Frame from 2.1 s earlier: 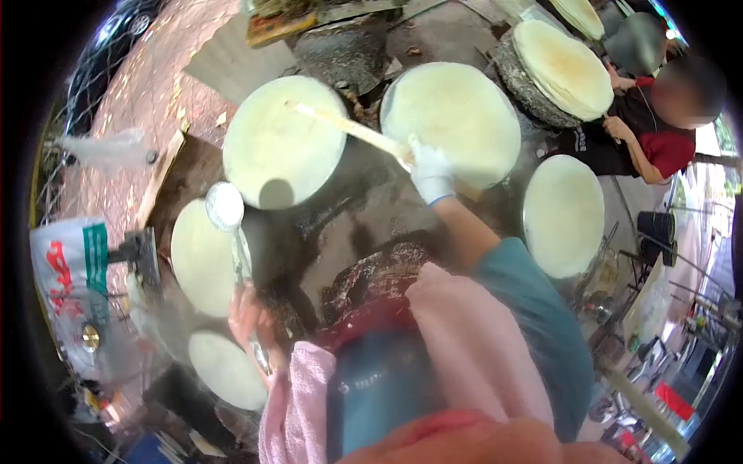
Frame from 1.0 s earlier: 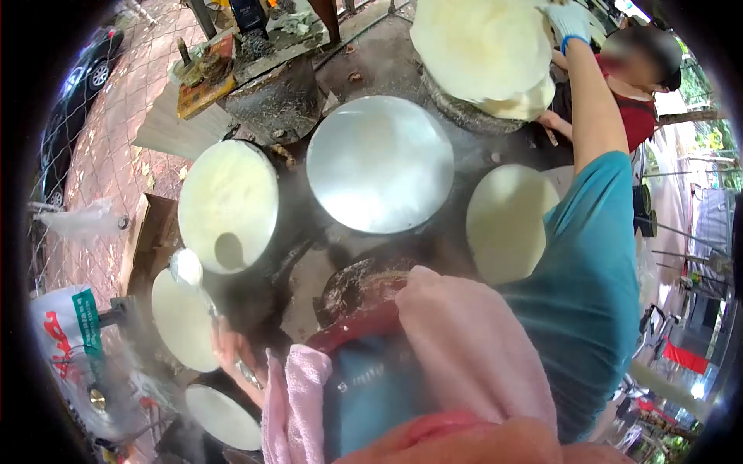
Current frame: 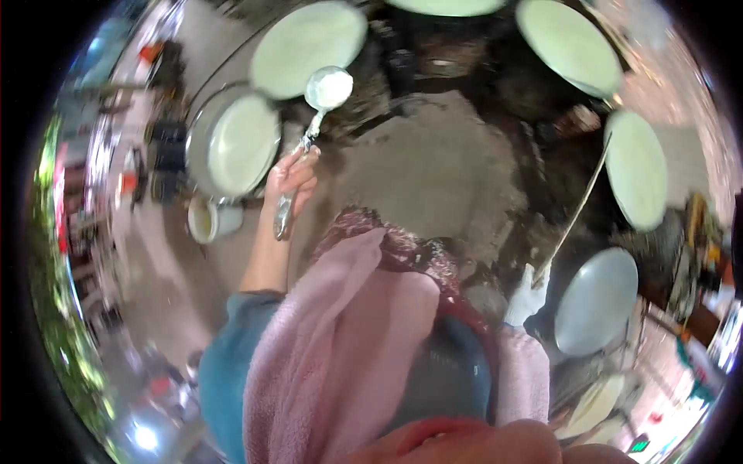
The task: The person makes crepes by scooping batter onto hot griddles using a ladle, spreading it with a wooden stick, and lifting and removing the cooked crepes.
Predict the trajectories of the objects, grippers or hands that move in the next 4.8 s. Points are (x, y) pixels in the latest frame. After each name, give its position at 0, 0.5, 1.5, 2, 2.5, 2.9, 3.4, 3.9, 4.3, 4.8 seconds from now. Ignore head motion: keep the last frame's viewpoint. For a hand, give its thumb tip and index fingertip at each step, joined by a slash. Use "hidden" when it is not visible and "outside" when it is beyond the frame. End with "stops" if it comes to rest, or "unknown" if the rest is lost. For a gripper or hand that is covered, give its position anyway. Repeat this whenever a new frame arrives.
metal ladle: (311, 133) (242, 145) (176, 214) (159, 132) (438, 274) (585, 394) (605, 355) (643, 318) (648, 307) (639, 303)
long flat wooden stick: (575, 215) (319, 131) (236, 219) (391, 197) (467, 343) (534, 398) (566, 377) (591, 357) (594, 347) (586, 354)
left hand: (296, 148)/(314, 151) (236, 157)/(236, 160) (174, 217)/(172, 222) (162, 148)/(173, 150) (424, 266)/(412, 278) (582, 393)/(573, 395) (593, 354)/(594, 346) (632, 311)/(631, 306) (636, 308)/(633, 307) (628, 308)/(625, 307)
right hand: (529, 268)/(547, 261) (319, 188)/(327, 170) (267, 273)/(277, 256) (361, 264)/(382, 254) (410, 357)/(423, 357) (493, 397)/(498, 397) (542, 369)/(541, 375) (572, 352)/(565, 349) (564, 353)/(561, 349) (560, 385)/(558, 382)

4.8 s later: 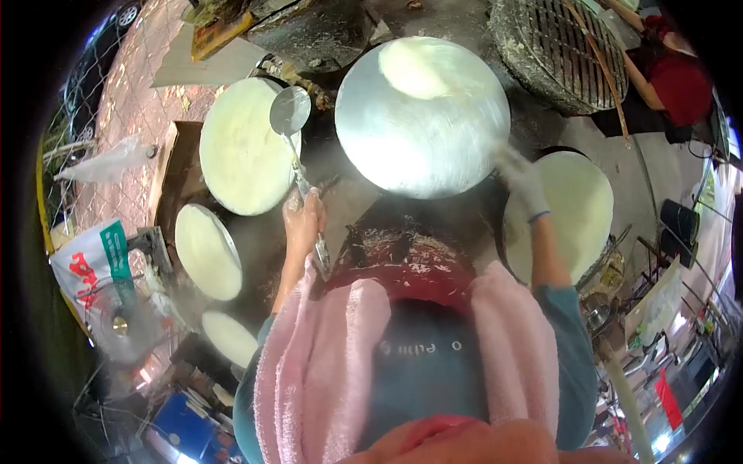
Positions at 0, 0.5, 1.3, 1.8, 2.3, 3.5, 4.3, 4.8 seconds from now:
metal ladle: (298, 168) (300, 178) (300, 173) (328, 157) (299, 176) (288, 230) (294, 230) (336, 214)
long flat wooden stick: (446, 105) (463, 107) (432, 110) (423, 131) (397, 165) (458, 160) (470, 75) (512, 177)
left hand: (315, 189)/(317, 199) (321, 199)/(325, 209) (316, 195)/(315, 206) (319, 196)/(313, 195) (294, 222)/(293, 218) (305, 262)/(308, 262) (310, 263)/(310, 263) (346, 251)/(345, 252)
right hand: (498, 158)/(500, 145) (503, 150)/(491, 135) (488, 138)/(480, 130) (480, 159)/(473, 151) (387, 211)/(382, 207) (472, 218)/(477, 223) (482, 125)/(492, 106) (505, 221)/(500, 223)

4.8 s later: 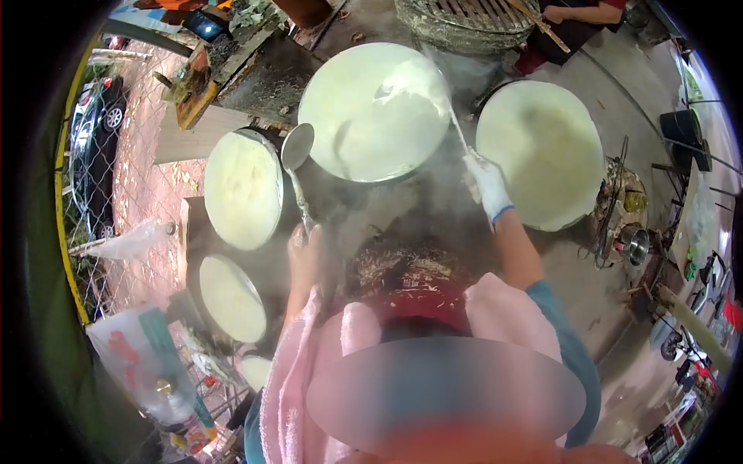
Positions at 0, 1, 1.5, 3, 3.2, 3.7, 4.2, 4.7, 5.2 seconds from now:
metal ladle: (300, 195) (327, 139) (315, 144) (196, 330) (192, 327) hidden hidden hidden (439, 444)
long flat wooden stick: (453, 116) (385, 131) (352, 141) (182, 167) (161, 174) outside outside (422, 14) (367, 378)
large round crepe: (243, 189) (243, 189) (243, 189) (239, 194) (217, 203) (324, 78) outside outside outside
left hand: (317, 226)/(319, 230) (337, 152)/(335, 155) (310, 148)/(319, 149) (198, 341)/(201, 336) (195, 340)/(199, 334) unknown
right hand: (467, 158)/(466, 165) (393, 202)/(394, 184) (375, 205)/(373, 199) (214, 167)/(203, 149) (186, 191)/(175, 171) outside outside (477, 38)/(475, 29) (414, 371)/(395, 369)

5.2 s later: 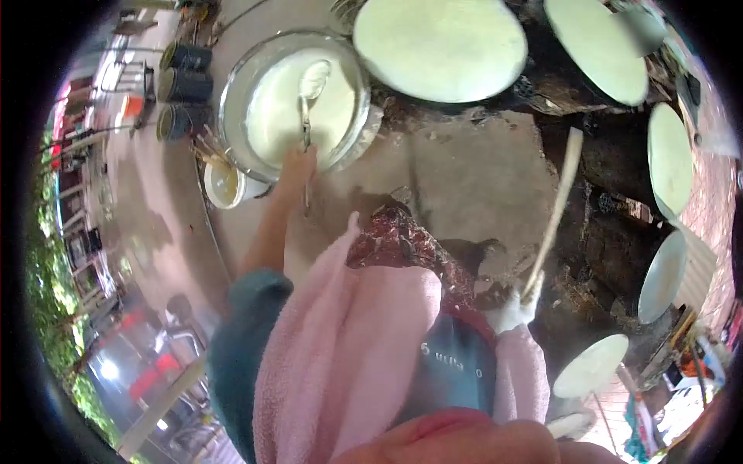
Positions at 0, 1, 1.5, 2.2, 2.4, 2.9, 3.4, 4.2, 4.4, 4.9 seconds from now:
metal ladle: (305, 122) (275, 214) (207, 148) (590, 365) (625, 387) (676, 332) (702, 273) (712, 249) (704, 245) (694, 249)
long flat wooden stick: (555, 215) (337, 230) (498, 231) (538, 386) (549, 395) (656, 355) (670, 316) (659, 325) (668, 312) (666, 299)
left hand: (312, 145)/(313, 149) (277, 216)/(288, 222) (219, 166)/(236, 174) (591, 358)/(580, 366) (631, 380)/(620, 387) (676, 333)/(670, 333) (693, 274)/(697, 269) (705, 258)/(703, 257) (698, 252)/(695, 251) (687, 258)/(684, 257)
right hand: (518, 283)/(542, 274) (373, 291)/(378, 276) (456, 301)/(474, 289) (496, 396)/(499, 394) (516, 404)/(519, 403) (637, 354)/(631, 355) (657, 318)/(650, 319) (650, 336)/(646, 335) (660, 326)/(654, 320) (649, 334)/(646, 329)

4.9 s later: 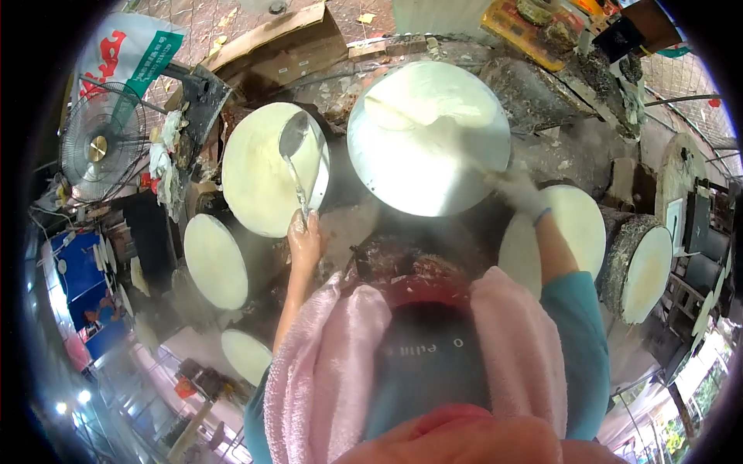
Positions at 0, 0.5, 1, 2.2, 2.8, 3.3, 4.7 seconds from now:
metal ladle: (298, 188) (303, 190) (339, 145) (270, 208) (317, 225) (319, 234) (406, 154)
long flat wooden stick: (435, 136) (449, 105) (424, 130) (354, 172) (470, 171) (475, 115) (442, 229)
left hand: (311, 211)/(311, 222) (313, 212)/(310, 220) (331, 179)/(324, 180) (273, 238)/(275, 240) (323, 260)/(322, 259) (327, 266)/(327, 267) (408, 168)/(407, 173)
right hand: (491, 179)/(489, 170) (494, 144)/(498, 147) (478, 158)/(472, 154) (380, 229)/(391, 235) (481, 225)/(485, 230) (499, 163)/(514, 156) (434, 256)/(438, 250)

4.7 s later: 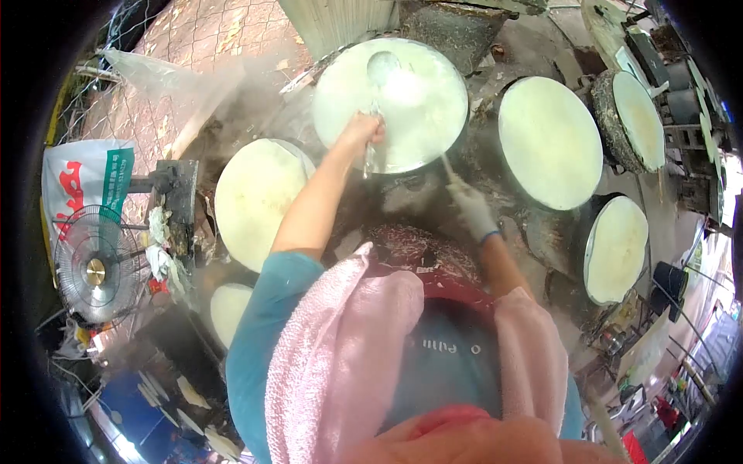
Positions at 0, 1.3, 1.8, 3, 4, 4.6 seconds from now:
metal ladle: (375, 107) (564, 237) (613, 252) (630, 146) (634, 250) (620, 247)
long flat wooden stick: (445, 162) (610, 226) (657, 219) (680, 155) (627, 281) (636, 268)
large round crepe: (616, 249) (619, 256) (637, 265) (636, 121) (658, 168) (658, 168)
left hand: (383, 118)/(385, 122) (546, 241)/(553, 250) (607, 261)/(605, 268) (630, 158)/(628, 167) (623, 266)/(623, 257) (609, 274)/(606, 272)
right hand: (453, 188)/(453, 185) (593, 270)/(615, 266) (657, 259)/(661, 249) (662, 158)/(663, 163) (609, 313)/(613, 309) (621, 296)/(623, 291)

